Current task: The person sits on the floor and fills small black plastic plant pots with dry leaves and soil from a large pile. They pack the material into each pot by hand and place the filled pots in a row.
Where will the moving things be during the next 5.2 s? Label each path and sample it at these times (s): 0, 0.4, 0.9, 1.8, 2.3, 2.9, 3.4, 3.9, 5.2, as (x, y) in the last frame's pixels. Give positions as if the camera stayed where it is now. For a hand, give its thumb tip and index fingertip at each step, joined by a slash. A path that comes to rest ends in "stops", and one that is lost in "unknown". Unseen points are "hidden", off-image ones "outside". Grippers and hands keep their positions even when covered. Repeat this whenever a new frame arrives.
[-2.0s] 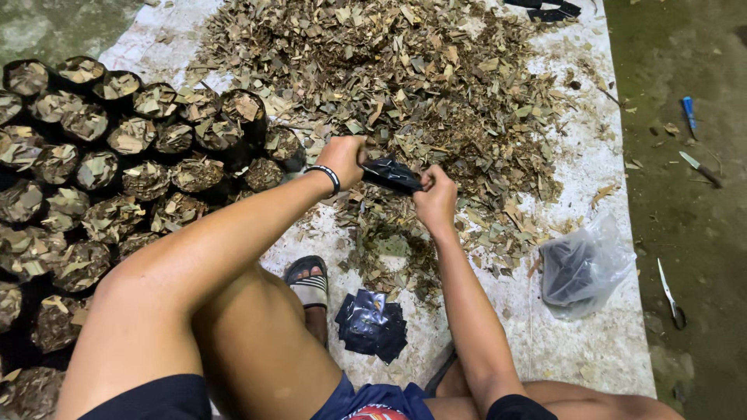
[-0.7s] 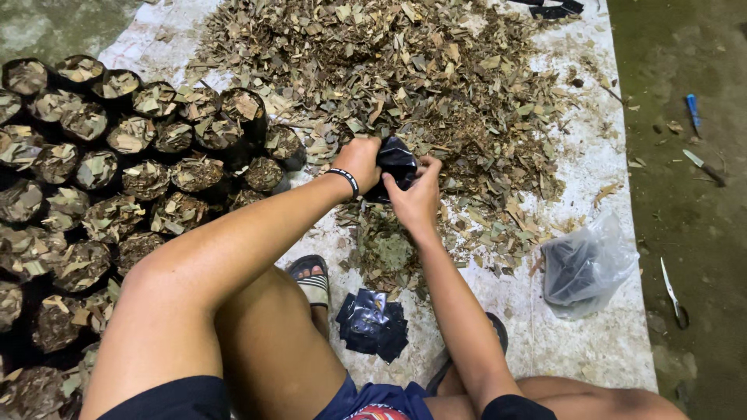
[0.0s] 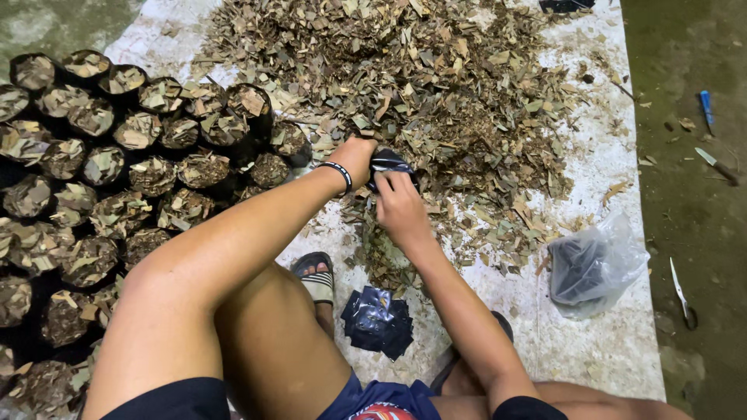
small black plastic plant pot bag: (390, 167) (393, 180) (386, 205) (368, 193) (358, 194) (330, 187) (339, 176) (342, 177) (348, 172)
left hand: (365, 166)/(370, 156) (371, 171)/(369, 170) (388, 203)/(397, 198) (358, 189)/(365, 174) (343, 192)/(350, 180) (311, 177)/(320, 168) (314, 170)/(331, 157) (318, 173)/(336, 158) (323, 167)/(337, 156)
right hand: (383, 198)/(380, 176) (357, 221)/(375, 193) (374, 222)/(370, 220) (362, 226)/(357, 222) (353, 227)/(351, 219) (366, 240)/(354, 213) (404, 192)/(422, 179) (412, 195)/(439, 177) (422, 230)/(422, 216)

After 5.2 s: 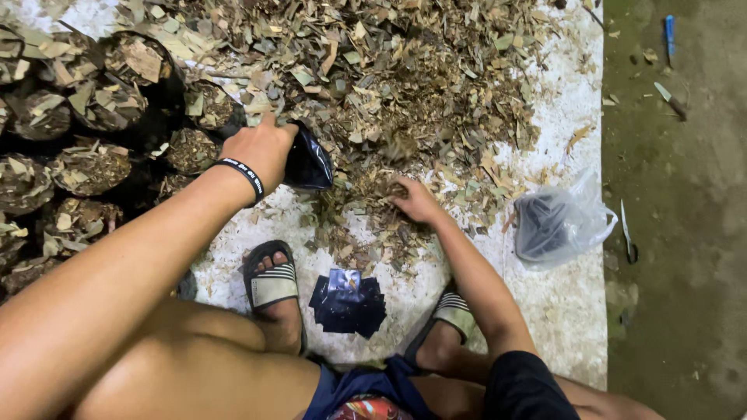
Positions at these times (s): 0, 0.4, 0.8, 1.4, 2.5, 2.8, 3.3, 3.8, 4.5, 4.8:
left hand: (272, 156)/(289, 137) (280, 155)/(295, 136) (282, 156)/(295, 137) (285, 157)/(297, 138) (276, 162)/(289, 143) (274, 165)/(292, 140) (274, 169)/(296, 138) (281, 169)/(302, 142) (276, 162)/(286, 144) (273, 164)/(283, 141)
right hand: (392, 201)/(391, 183) (397, 235)/(430, 194) (391, 216)/(391, 193) (441, 186)/(458, 172) (384, 190)/(390, 187) (386, 193)/(391, 189) (455, 183)/(460, 179) (527, 161)/(525, 159) (385, 195)/(385, 155) (365, 237)/(357, 199)

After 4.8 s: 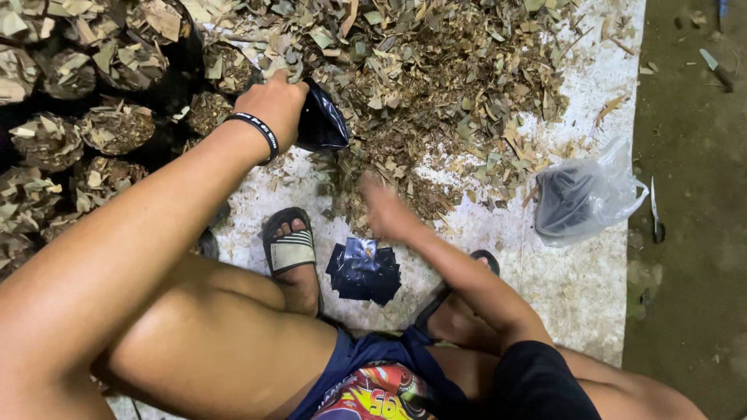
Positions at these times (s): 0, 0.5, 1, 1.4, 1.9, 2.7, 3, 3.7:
small black plastic plant pot bag: (320, 120) (325, 121) (329, 120) (328, 121) (329, 133) (409, 176) (406, 182) (400, 190)
handful of dry leaves and soil: hidden hidden (390, 141) (380, 155) (384, 178) (433, 162) (418, 170) (403, 185)
left hand: (287, 123)/(299, 100) (293, 123)/(303, 101) (294, 118)/(306, 99) (293, 123)/(306, 98) (294, 136)/(310, 111) (391, 175)/(404, 158) (389, 188)/(399, 165) (387, 192)/(396, 169)
right hand: (378, 206)/(372, 166) (411, 164)/(422, 146) (382, 160)/(414, 134) (370, 193)/(388, 130) (399, 189)/(382, 177) (450, 155)/(442, 153) (427, 162)/(437, 155) (413, 200)/(405, 180)

